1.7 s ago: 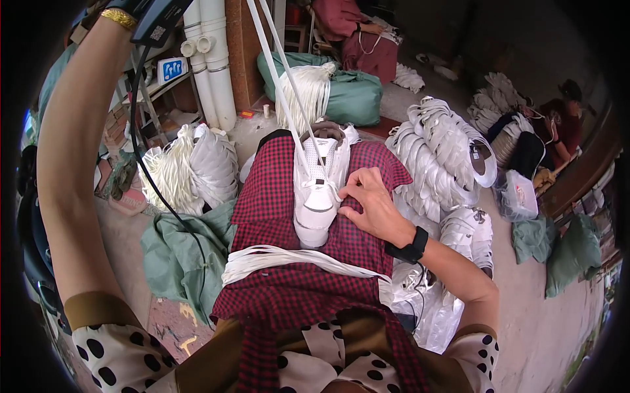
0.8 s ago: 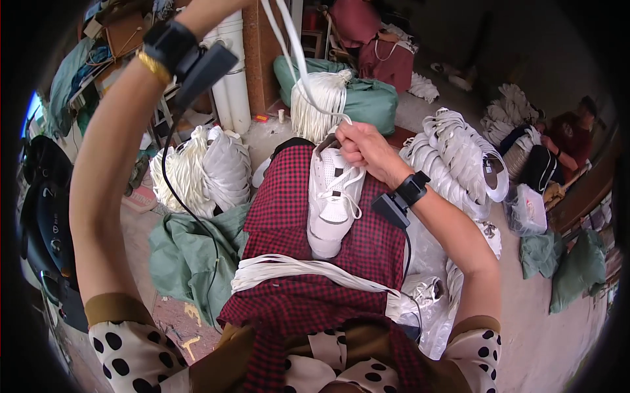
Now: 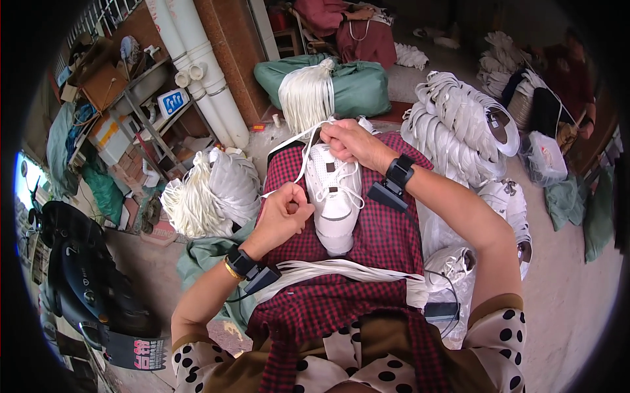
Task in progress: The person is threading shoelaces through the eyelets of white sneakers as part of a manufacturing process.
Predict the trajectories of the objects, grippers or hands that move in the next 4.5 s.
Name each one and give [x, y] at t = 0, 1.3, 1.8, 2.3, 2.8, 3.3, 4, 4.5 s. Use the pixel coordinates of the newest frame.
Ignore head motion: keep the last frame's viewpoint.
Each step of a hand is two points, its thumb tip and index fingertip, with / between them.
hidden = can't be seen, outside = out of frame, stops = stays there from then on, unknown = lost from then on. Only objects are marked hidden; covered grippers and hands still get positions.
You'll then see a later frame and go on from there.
white shoelace: [310, 142] [306, 165] [313, 176] [302, 164] [336, 145] [330, 133] [314, 133] [322, 130]
left hand: [311, 209]/[308, 201] [302, 194]/[307, 192] [314, 207]/[311, 199] [332, 241]/[344, 216] [316, 192]/[317, 184] [325, 190]/[326, 184] [331, 185]/[324, 186] [298, 152]/[307, 163]
right hand: [324, 128]/[333, 143] [314, 132]/[321, 150] [316, 134]/[326, 150] [302, 124]/[316, 133] [306, 92]/[320, 104] [333, 84]/[343, 114] [303, 59]/[307, 99] [321, 32]/[325, 67]

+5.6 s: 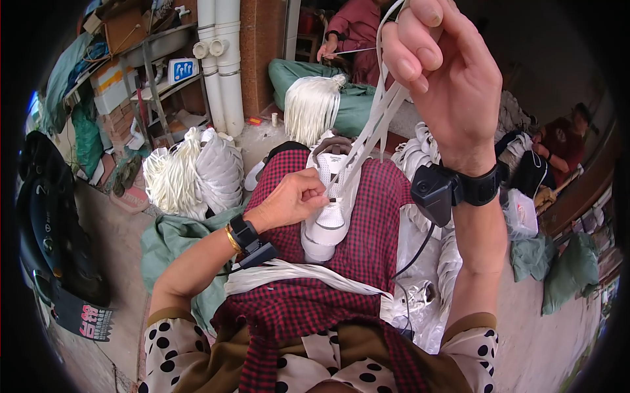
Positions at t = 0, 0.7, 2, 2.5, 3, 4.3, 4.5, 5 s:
white shoelace: [369, 133] [369, 118] [335, 191] [333, 191] [330, 190] [320, 194] [325, 195] [340, 201]
left hand: [325, 201]/[318, 197] [341, 210]/[351, 197] [316, 189]/[308, 189] [305, 181]/[298, 182] [325, 197]/[324, 188] [190, 157]/[193, 154] [115, 153]/[118, 142] [49, 175]/[45, 160]
right hand: outside/[439, 22] outside/[402, 12] [356, 180]/[372, 187] [356, 184]/[370, 189] [336, 170]/[345, 172] [401, 203]/[403, 198] [479, 196]/[479, 193] [563, 213]/[564, 204]

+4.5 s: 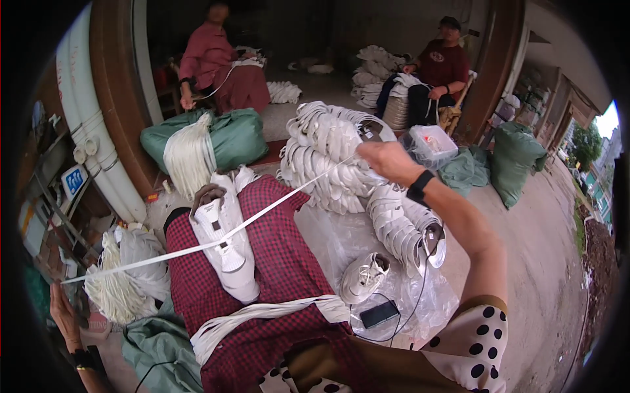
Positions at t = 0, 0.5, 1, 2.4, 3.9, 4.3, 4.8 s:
white shoelace: [220, 241] [175, 267] [231, 240] [256, 227] [229, 240] [232, 235] [237, 232]
white sneaker upper: [223, 242] [223, 242] [223, 242] [243, 247] [225, 250] stops
right hand: [370, 159]/[368, 156] [468, 124]/[465, 116] [250, 220]/[249, 218] [251, 211]/[240, 200] [222, 192]/[219, 203] [227, 191]/[223, 202] [225, 198]/[216, 194]

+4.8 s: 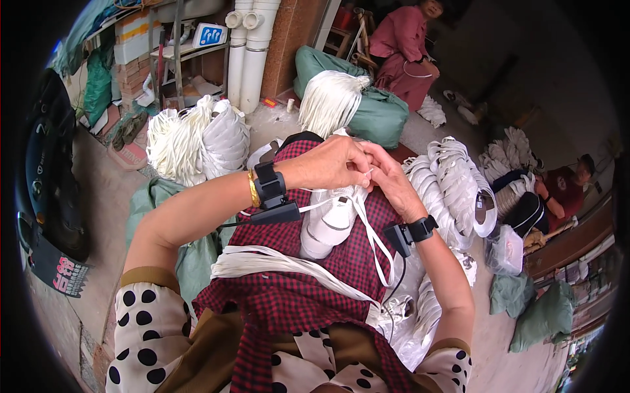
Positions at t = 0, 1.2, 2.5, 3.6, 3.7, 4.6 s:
white shoelace: [352, 196] [347, 189] [351, 190] [342, 182] [342, 181] [350, 185]
left hand: [363, 184]/[363, 179] [324, 187]/[319, 179] [337, 197]/[334, 189] [291, 148]/[285, 143] [299, 158]/[296, 147] [327, 179]/[322, 168]
right hand: [367, 162]/[359, 152] [367, 203]/[368, 195] [368, 193]/[366, 183] [369, 193]/[360, 173] [371, 192]/[363, 173] [428, 180]/[429, 195]

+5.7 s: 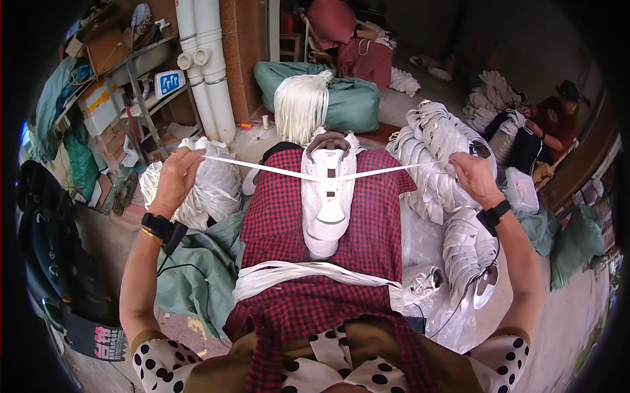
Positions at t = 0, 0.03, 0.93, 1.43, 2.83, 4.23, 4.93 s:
white shoelace: [331, 180] [330, 181] [331, 183] [332, 184] [317, 188] [334, 187] [333, 191]
left hand: [206, 162]/[208, 155] [192, 159]/[194, 152] [208, 145]/[212, 135] [305, 177]/[309, 173] [303, 186]/[302, 171] [316, 173]/[313, 174] [316, 174]/[316, 174]
right hand: [449, 168]/[447, 164] [464, 165]/[463, 162] [393, 167]/[392, 163] [354, 176]/[358, 174] [318, 178]/[317, 164] [331, 160]/[333, 143] [326, 160]/[324, 146]

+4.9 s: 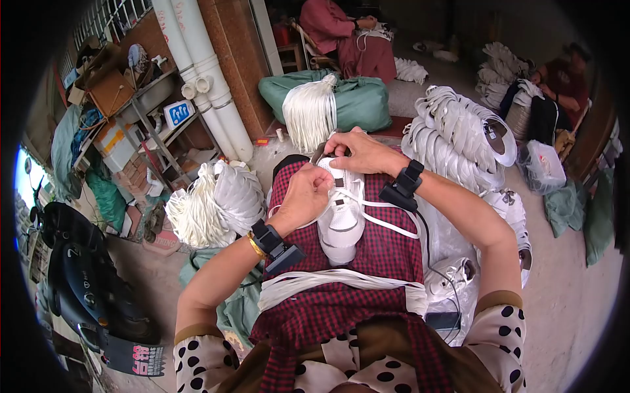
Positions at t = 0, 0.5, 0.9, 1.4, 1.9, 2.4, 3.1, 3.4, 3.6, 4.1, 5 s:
white shoelace: [345, 196] [348, 200] [345, 195] [341, 195] [345, 192] [357, 185] [362, 192] [361, 192] [361, 192] [355, 190] [342, 190]
left hand: [327, 182]/[327, 182] [330, 191]/[330, 183] [334, 187]/[337, 138] [334, 183]/[341, 146] [339, 183]/[346, 148] [338, 175]/[344, 145] [343, 190]/[347, 185] [348, 189]/[352, 182] [347, 190]/[352, 186] [325, 179]/[326, 179] [318, 161]/[321, 151]
right hand: [335, 167]/[331, 153] [337, 166]/[332, 153] [349, 168]/[344, 153] [349, 184]/[344, 169] [351, 184]/[346, 169] [413, 141]/[412, 138] [367, 190]/[358, 167] [365, 189]/[359, 169] [369, 190]/[359, 171] [365, 183]/[360, 170] [352, 160]/[352, 166]

